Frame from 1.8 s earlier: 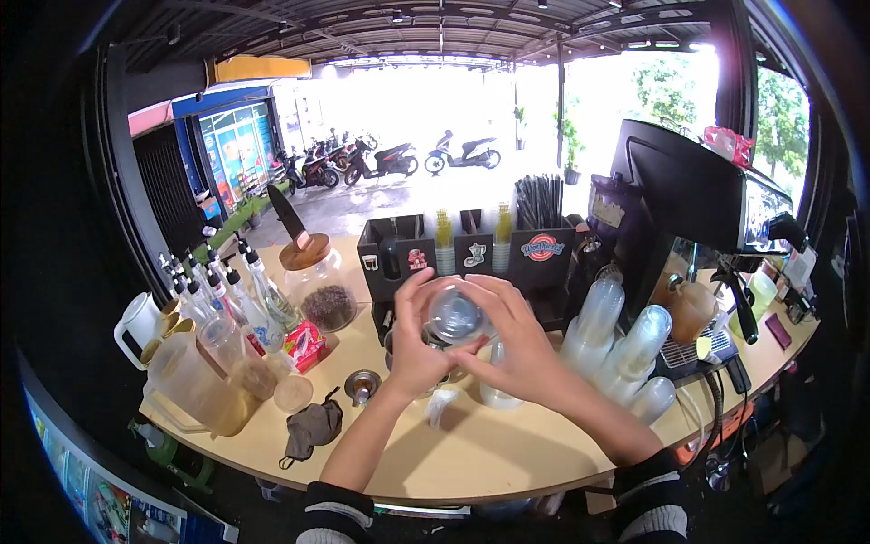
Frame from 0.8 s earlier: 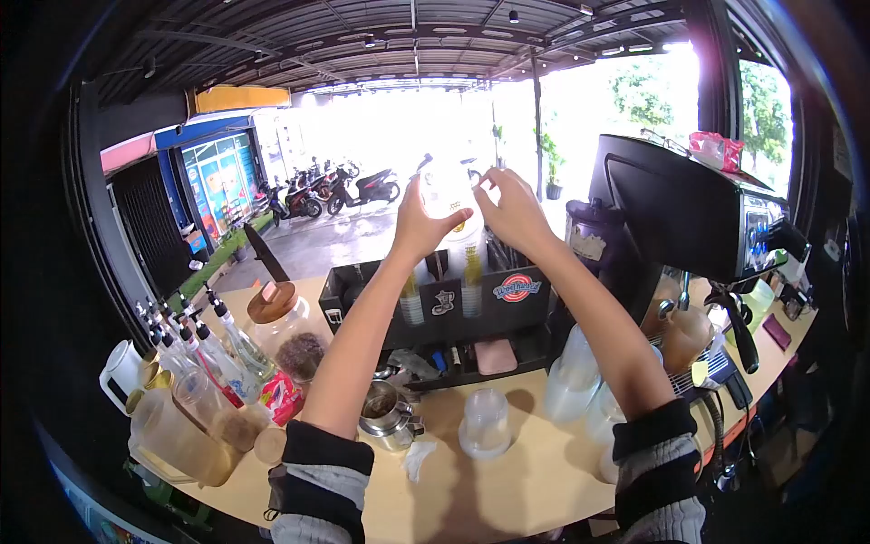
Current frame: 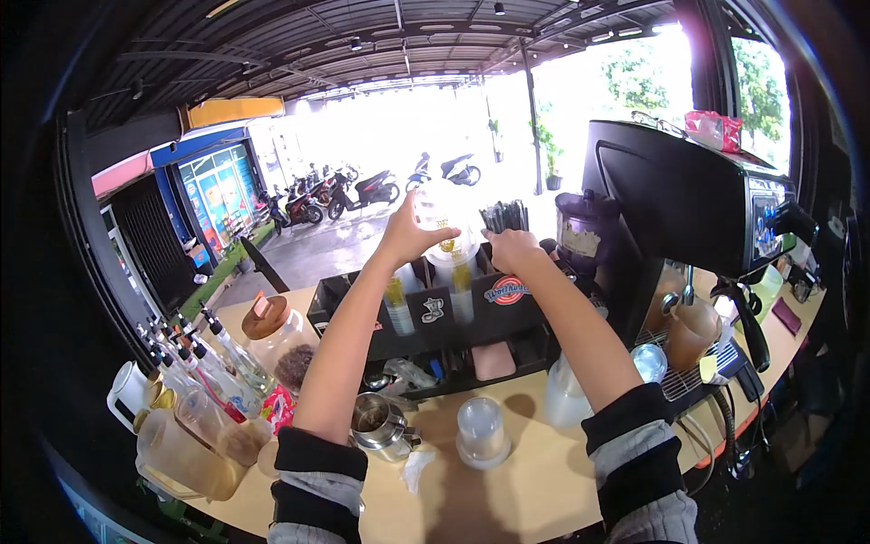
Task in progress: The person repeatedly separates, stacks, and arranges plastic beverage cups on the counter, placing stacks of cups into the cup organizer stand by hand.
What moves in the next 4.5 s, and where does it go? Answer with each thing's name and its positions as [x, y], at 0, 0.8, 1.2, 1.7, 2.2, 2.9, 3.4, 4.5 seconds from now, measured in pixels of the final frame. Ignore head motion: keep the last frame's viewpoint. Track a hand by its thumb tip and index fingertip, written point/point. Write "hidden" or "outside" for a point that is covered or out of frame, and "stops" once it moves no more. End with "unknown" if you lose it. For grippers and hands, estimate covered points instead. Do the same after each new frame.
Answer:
clear cup stack with yellow print: [446, 234] [456, 264] stops
clear cup stack with yellow print: hidden hidden hidden [484, 426] [515, 427] [514, 441] [439, 459] [400, 413]
left hand: [463, 234]/[419, 191] [469, 267]/[426, 225] [458, 375]/[439, 320] [466, 475]/[438, 432] [511, 483]/[477, 426] [517, 489]/[492, 438] [446, 492]/[399, 442] [379, 432]/[349, 400]
right hand: [500, 253]/[486, 232] [502, 276]/[485, 242] [480, 393]/[479, 341] [483, 435]/[499, 395] [497, 473]/[526, 410] [516, 467]/[544, 418] [475, 467]/[455, 446] [464, 475]/[466, 437]

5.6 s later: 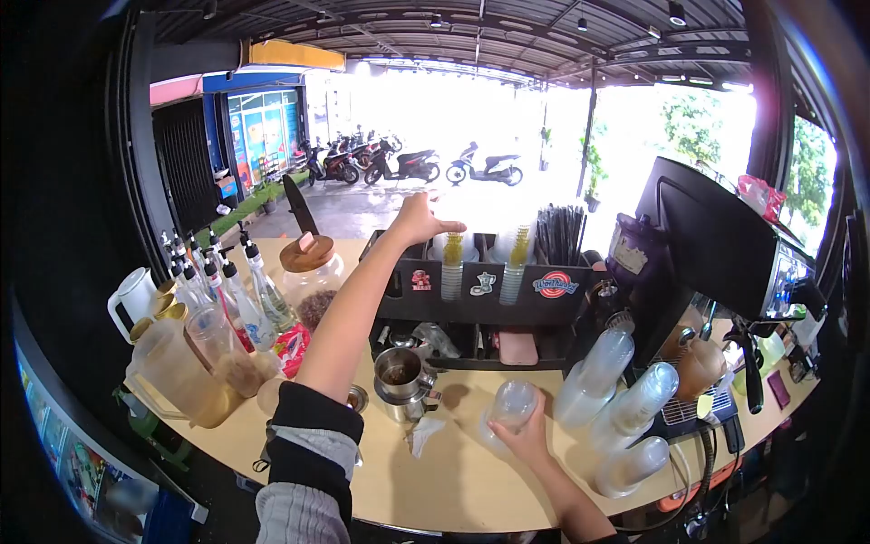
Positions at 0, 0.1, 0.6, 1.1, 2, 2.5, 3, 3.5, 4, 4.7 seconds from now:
clear cup stack with yellow print: hidden hidden [520, 395] [524, 393] [540, 413] [515, 433] [486, 434] [423, 361] [441, 189] [453, 225]
left hand: [466, 230]/[443, 195] [464, 234]/[440, 199] [483, 305]/[467, 263] [518, 438]/[494, 381] [516, 465]/[496, 414] [522, 475]/[488, 415] [486, 471]/[459, 411] [413, 379]/[369, 340] [450, 191]/[433, 141] [462, 224]/[448, 187]
right hand: [489, 425]/[529, 384] [489, 426]/[529, 385] [494, 421]/[531, 386] [508, 421]/[525, 390] [533, 437]/[584, 390] [542, 453]/[550, 431] [548, 431]/[522, 421] [508, 428]/[532, 395] [479, 423]/[520, 387] [477, 425]/[519, 385]

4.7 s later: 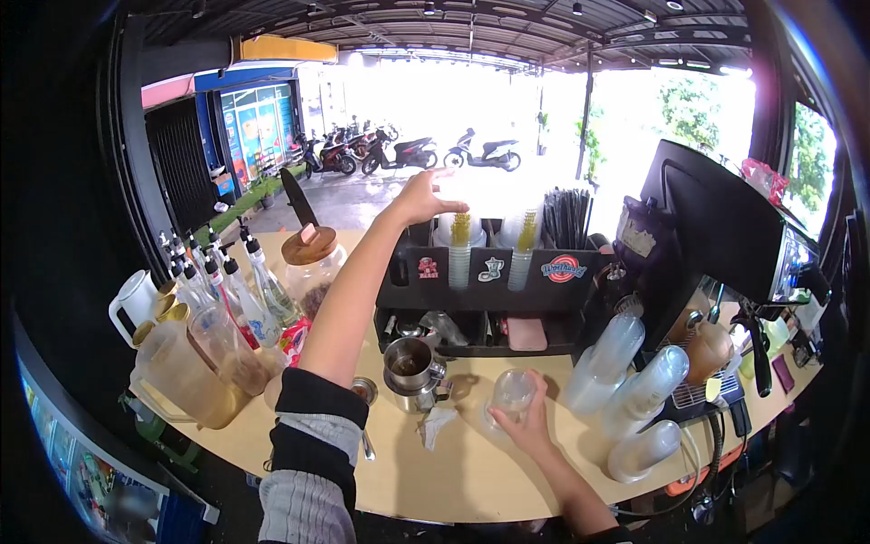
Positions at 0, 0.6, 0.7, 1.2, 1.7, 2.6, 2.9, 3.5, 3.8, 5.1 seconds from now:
clear cup stack with yellow print: [510, 400] [526, 380] [531, 379] [531, 387] [492, 404] [504, 401] [500, 398] [507, 401] [506, 404] [508, 285]
left hand: [468, 209]/[452, 172] [504, 376]/[499, 336] [510, 405]/[498, 359] [522, 433]/[493, 366] [521, 425]/[485, 374] [484, 422]/[470, 376] [479, 413]/[467, 377] [490, 425]/[473, 377] [490, 432]/[474, 377] [501, 292]/[463, 242]
right hand: [490, 413]/[530, 371] [507, 405]/[523, 375] [514, 404]/[525, 377] [509, 420]/[532, 376] [499, 433]/[536, 389] [555, 409]/[540, 400] [554, 410]/[538, 401] [557, 411]/[543, 406] [557, 410]/[542, 406] [554, 372]/[558, 342]

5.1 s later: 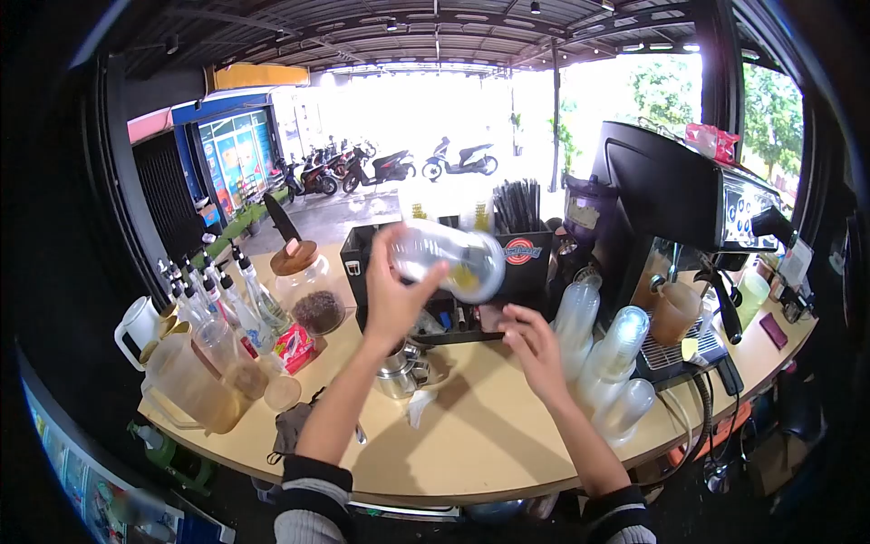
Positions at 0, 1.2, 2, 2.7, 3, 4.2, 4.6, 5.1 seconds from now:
clear cup stack with yellow print: [449, 260] [477, 201] [479, 209] stops
tall clear cup stack with yellow print: [574, 324] [574, 324] [574, 324] [531, 356] [516, 371] [506, 377] stops
clear cup stack with yellow print: hidden hidden hidden hidden hidden [386, 359] [370, 380] [375, 389]
left hand: [442, 266]/[409, 230] [488, 197]/[465, 169] [560, 314]/[543, 264] [537, 394]/[512, 346] [518, 409]/[502, 365] [366, 371]/[352, 341] [349, 392]/[342, 361] [359, 407]/[347, 368]
right hand: [506, 334]/[508, 309] [516, 213]/[506, 203] [588, 302]/[570, 272] [546, 401]/[569, 344] [505, 413]/[533, 344] [433, 383]/[424, 359] [406, 394]/[393, 382] [407, 405]/[397, 398]

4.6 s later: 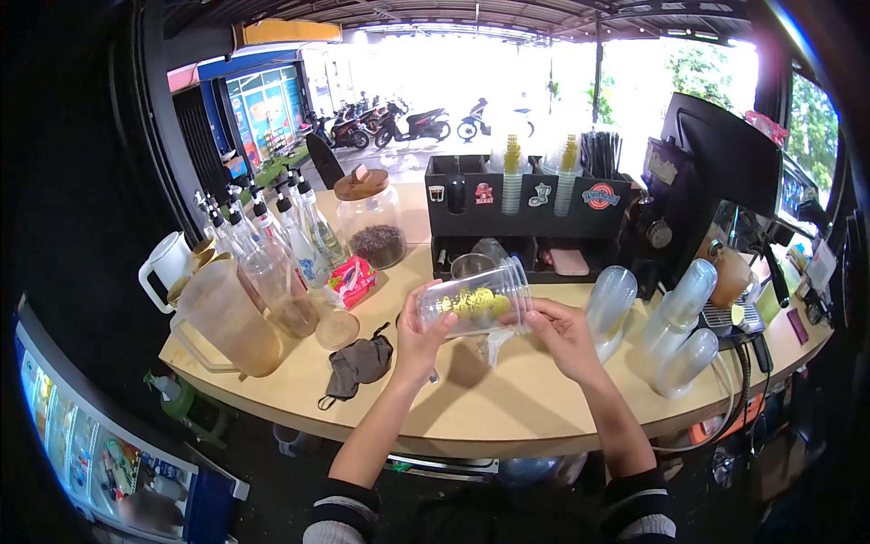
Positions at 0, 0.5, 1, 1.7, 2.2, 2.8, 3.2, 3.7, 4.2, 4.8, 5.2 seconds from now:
tall clear cup stack with yellow print: [605, 310] [605, 310] [605, 310] [605, 310] [605, 310] [605, 310] [594, 285] [591, 274] stops
clear cup stack with yellow print: [474, 302] [483, 311] [489, 312] [519, 246] [507, 99] [510, 137] stops
plain clear cup stack: [687, 362] [687, 362] [687, 362] [687, 362] [687, 362] [687, 362] [687, 362] [687, 362] [684, 367] [635, 324] [575, 310]
left hand: [453, 314]/[439, 283] [467, 330]/[450, 287] [470, 327]/[454, 289] [501, 235]/[477, 212] [516, 97]/[491, 59] [521, 131]/[497, 102] [522, 157]/[501, 114] [640, 344]/[648, 316] [668, 398]/[672, 348] [624, 367]/[612, 311] [566, 357]/[547, 318]
right hand: [526, 313]/[509, 302] [535, 322]/[516, 318] [541, 327]/[523, 319] [571, 292]/[562, 265] [602, 288]/[603, 263] [596, 315]/[637, 261] [578, 310]/[605, 271] [663, 337]/[682, 312] [667, 387]/[696, 356] [614, 353]/[625, 322] [569, 346]/[575, 299]

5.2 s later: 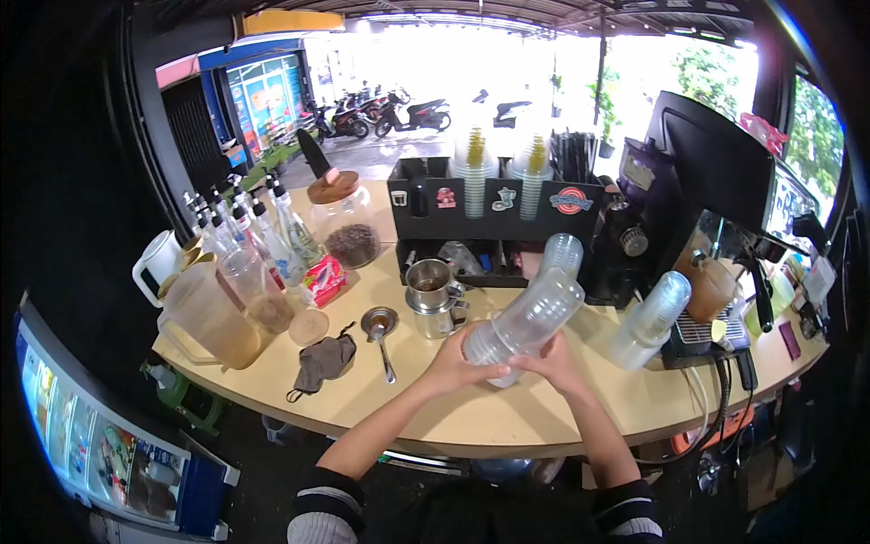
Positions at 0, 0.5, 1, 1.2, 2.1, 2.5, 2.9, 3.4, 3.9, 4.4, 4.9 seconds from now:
plain clear cup stack: [525, 322] [475, 309] [453, 300] [443, 298] [328, 276] [324, 272] [332, 272] [340, 265] [440, 268] [442, 273] [382, 294]
plain clear plastic cups: hidden hidden hidden hidden [410, 144] [420, 152] [420, 184] stops
left hand: [506, 372]/[496, 329] [475, 357]/[435, 299] [447, 352]/[415, 294] [439, 352]/[413, 299] [328, 308]/[315, 283] [321, 302]/[309, 281] [330, 302]/[315, 279] [348, 301]/[322, 273] [443, 323]/[386, 261] [434, 330]/[400, 278] [373, 322]/[360, 284]
right hand: [510, 360]/[525, 311] [461, 332]/[508, 278] [431, 342]/[477, 275] [425, 344]/[469, 271] [408, 133]/[421, 100] [408, 137]/[419, 114] [420, 194]/[421, 167] [382, 195]/[402, 166] [420, 307]/[455, 251] [432, 319]/[463, 247] [458, 242]/[475, 198]

